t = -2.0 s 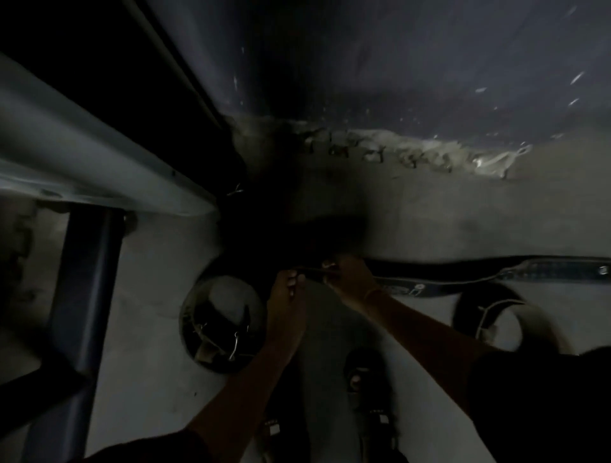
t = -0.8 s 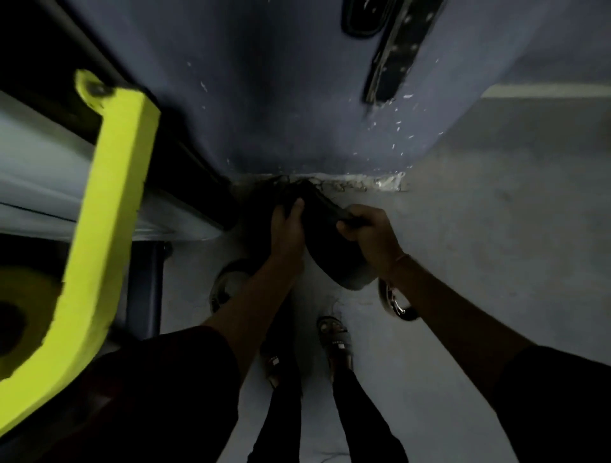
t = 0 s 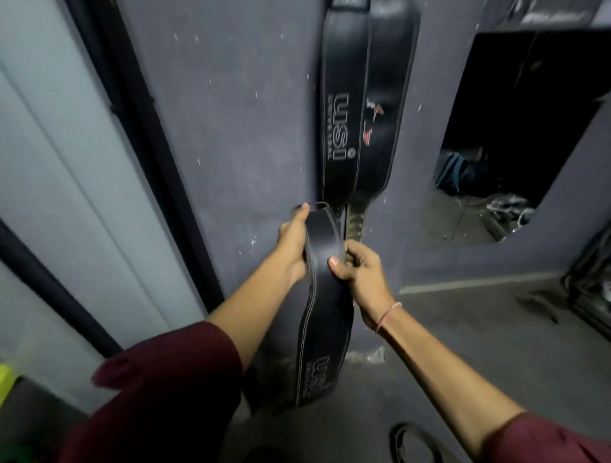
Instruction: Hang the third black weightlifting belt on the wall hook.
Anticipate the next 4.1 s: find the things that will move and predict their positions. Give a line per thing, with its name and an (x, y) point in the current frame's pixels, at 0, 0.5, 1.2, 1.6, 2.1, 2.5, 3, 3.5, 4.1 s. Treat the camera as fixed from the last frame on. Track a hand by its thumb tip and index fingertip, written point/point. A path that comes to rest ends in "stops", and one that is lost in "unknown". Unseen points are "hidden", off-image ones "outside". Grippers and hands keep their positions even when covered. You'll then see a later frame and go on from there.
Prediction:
black leather USI weightlifting belt: (325, 329) (379, 256) (378, 251) (385, 213) (360, 199) (364, 190) (378, 107) (367, 148) (371, 113)
left hand: (311, 199)/(315, 218) (359, 85)/(369, 76) outside (387, 59)/(383, 64) (341, 15)/(343, 56) outside/(349, 28) (354, 49)/(352, 81) (339, 44)/(341, 84) outside/(344, 49)
right hand: (328, 263)/(325, 258) (385, 67)/(380, 116) (385, 110)/(383, 106) outside/(406, 48) (377, 142)/(367, 135) (373, 164)/(369, 142) outside (376, 129)/(382, 116) (364, 179)/(378, 142)

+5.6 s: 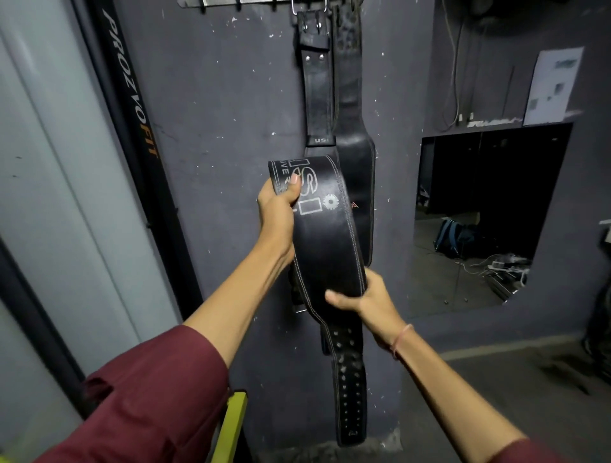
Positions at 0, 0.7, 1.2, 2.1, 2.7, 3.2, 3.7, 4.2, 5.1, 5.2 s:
black leather USI weightlifting belt: (323, 220) (335, 246) (337, 272) (341, 292) (336, 314) (349, 334) (350, 361) (332, 343) (341, 339) (338, 336)
left hand: (299, 183)/(303, 178) (307, 191)/(321, 199) (316, 175)/(333, 199) (310, 181)/(295, 182) (311, 180)/(321, 211) (333, 194)/(351, 209) (321, 192)/(328, 190) (327, 211)/(329, 199) (299, 178)/(309, 177) (301, 180)/(310, 177)
right hand: (325, 294)/(330, 269) (329, 250)/(335, 213) (331, 222)/(343, 206) (342, 324)/(341, 297) (331, 248)/(335, 211) (341, 228)/(342, 211) (343, 294)/(335, 289) (347, 163)/(324, 182) (344, 159)/(339, 172) (348, 153)/(343, 164)

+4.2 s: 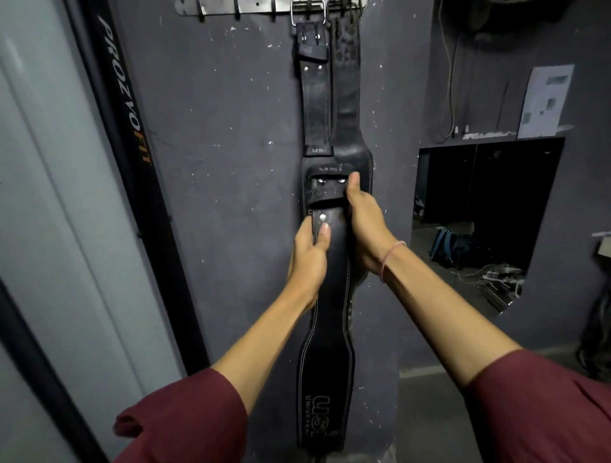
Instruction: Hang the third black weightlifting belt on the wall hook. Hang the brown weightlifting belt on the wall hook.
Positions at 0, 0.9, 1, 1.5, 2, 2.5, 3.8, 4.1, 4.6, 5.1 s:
black leather USI weightlifting belt: (327, 358) (337, 354) (334, 351) (302, 323) (293, 242) (289, 176) (293, 230) stops
left hand: (325, 225)/(328, 212) (297, 191)/(307, 190) (299, 193)/(308, 190) (263, 157)/(270, 159) (257, 91)/(261, 100) (258, 10)/(261, 27) (257, 106)/(259, 109) (252, 171)/(254, 171) (251, 311)/(254, 310) outside
right hand: (347, 176)/(322, 195) (343, 172)/(338, 185) (347, 167)/(342, 178) (306, 150)/(302, 141) (294, 79)/(285, 95) (293, 8)/(290, 21) (282, 108)/(289, 93) (275, 169)/(284, 157) (261, 302)/(267, 292) outside

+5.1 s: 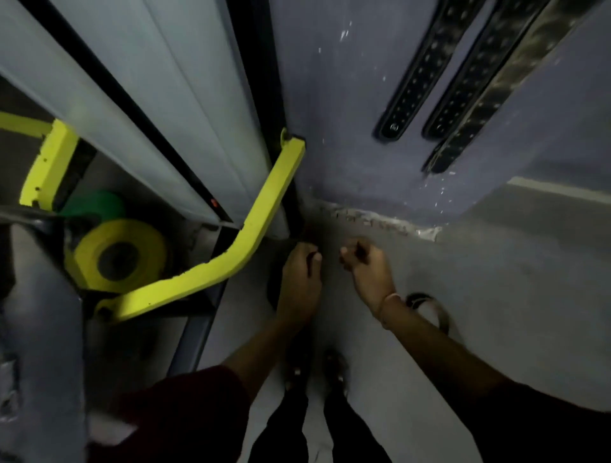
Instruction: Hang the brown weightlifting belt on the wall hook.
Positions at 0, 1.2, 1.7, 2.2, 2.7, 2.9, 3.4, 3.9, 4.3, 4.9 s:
brown suede weightlifting belt: (277, 282) (290, 294) (315, 297) (368, 290) (479, 303) (589, 262) hidden hidden hidden hidden
left hand: (315, 255)/(316, 256) (284, 304)/(288, 295) (312, 297)/(311, 292) (373, 249)/(377, 244) (532, 150)/(521, 172) outside unknown
right hand: (342, 252)/(341, 248) (300, 303)/(299, 299) (328, 287)/(325, 283) (396, 260)/(396, 261) (590, 168)/(569, 174) outside unknown

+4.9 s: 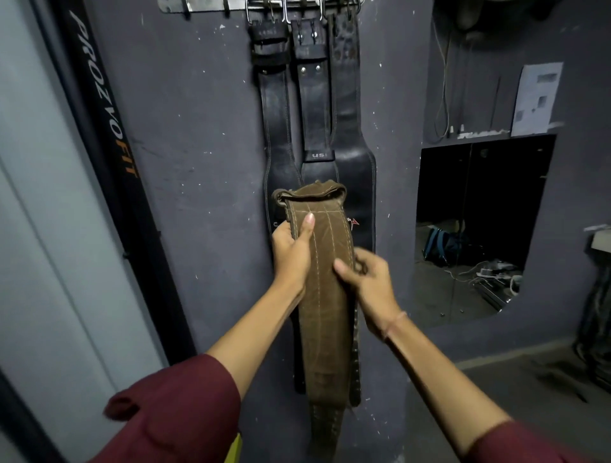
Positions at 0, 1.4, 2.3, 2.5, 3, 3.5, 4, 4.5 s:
brown suede weightlifting belt: (325, 320) (314, 295) (335, 317) (339, 327) (327, 308) (334, 336) (330, 355) (316, 321)
left hand: (310, 216)/(316, 222) (291, 202)/(294, 217) (306, 219)/(316, 234) (323, 243)/(329, 251) (318, 241)/(317, 234) (298, 243)/(314, 252) (290, 228)/(304, 240) (283, 219)/(289, 224)
right hand: (335, 267)/(332, 261) (317, 261)/(316, 248) (335, 247)/(333, 240) (339, 285)/(339, 274) (332, 248)/(332, 240) (325, 271)/(324, 252) (320, 264)/(327, 260) (328, 329)/(322, 318)

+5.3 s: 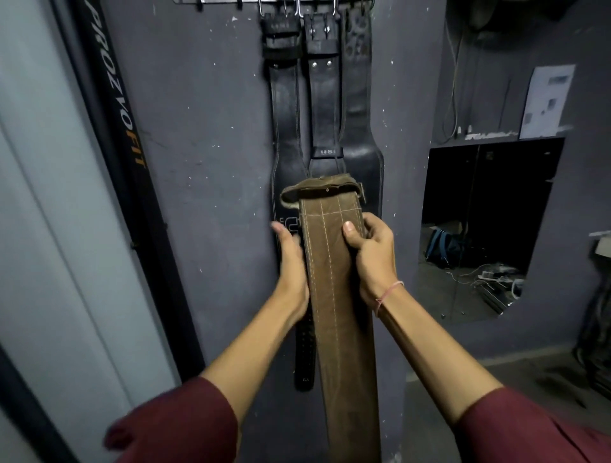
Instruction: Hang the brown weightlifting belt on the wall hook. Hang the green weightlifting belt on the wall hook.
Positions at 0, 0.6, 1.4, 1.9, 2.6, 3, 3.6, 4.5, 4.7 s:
brown suede weightlifting belt: (341, 325) (335, 320) (267, 287) (258, 181) (253, 123) (251, 136) (253, 214) stops
left hand: (280, 223)/(327, 229) (318, 214)/(320, 196) (222, 162)/(232, 182) (211, 56)/(222, 85) outside/(219, 16) (214, 8)/(225, 39) (242, 148)/(241, 140) (399, 407)/(403, 410) outside
right hand: (347, 226)/(342, 222) (363, 214)/(341, 209) (290, 157)/(277, 168) (277, 53)/(265, 64) outside (260, 10)/(260, 18) (270, 144)/(275, 137) (423, 419)/(420, 414) outside

